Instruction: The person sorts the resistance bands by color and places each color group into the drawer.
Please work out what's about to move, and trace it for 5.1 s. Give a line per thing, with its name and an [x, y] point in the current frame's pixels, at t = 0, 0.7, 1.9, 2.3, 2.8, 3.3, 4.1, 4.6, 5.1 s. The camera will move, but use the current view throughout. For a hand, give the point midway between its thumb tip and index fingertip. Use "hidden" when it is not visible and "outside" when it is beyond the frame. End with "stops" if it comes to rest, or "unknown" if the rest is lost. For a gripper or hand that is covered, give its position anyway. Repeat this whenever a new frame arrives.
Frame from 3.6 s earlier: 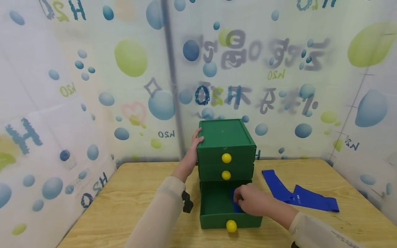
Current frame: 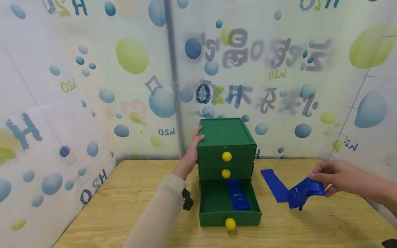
blue resistance band: [305, 192] [289, 187] [255, 206] [239, 204] [227, 198] [218, 198] stops
right hand: [308, 178] [281, 175] [248, 188] [224, 185] [218, 190] [217, 191] [257, 164] [264, 168] [266, 171]

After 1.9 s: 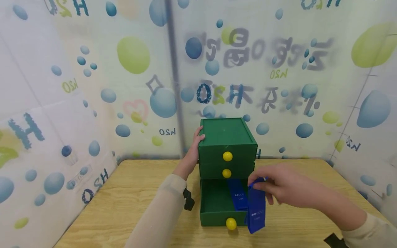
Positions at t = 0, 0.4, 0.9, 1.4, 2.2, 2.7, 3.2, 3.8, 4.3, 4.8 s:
blue resistance band: [256, 206] [239, 204] [228, 198] [219, 197] stops
right hand: [248, 188] [225, 185] [218, 190] [218, 191] [258, 164] [265, 168] [267, 171] stops

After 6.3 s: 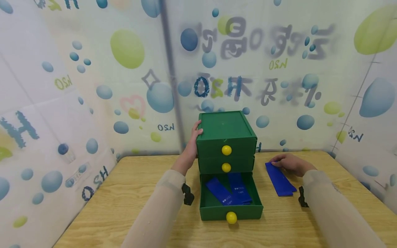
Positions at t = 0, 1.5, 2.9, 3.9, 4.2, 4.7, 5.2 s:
blue resistance band: [280, 179] [276, 161] [213, 190] [226, 194] [229, 193] [232, 193] [230, 190]
right hand: [269, 163] [271, 144] [217, 179] [228, 185] [234, 183] [237, 179] [227, 205]

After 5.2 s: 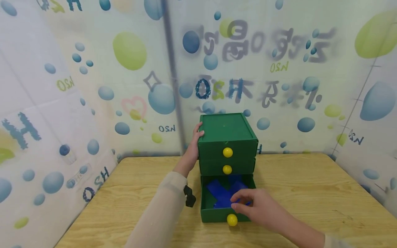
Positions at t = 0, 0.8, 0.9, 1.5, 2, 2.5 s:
green drawer with yellow knob: [231, 207] [230, 205] [230, 204] [229, 198] [228, 186] hidden
right hand: [228, 207] [226, 223] [225, 222] [225, 211] [224, 193] unknown

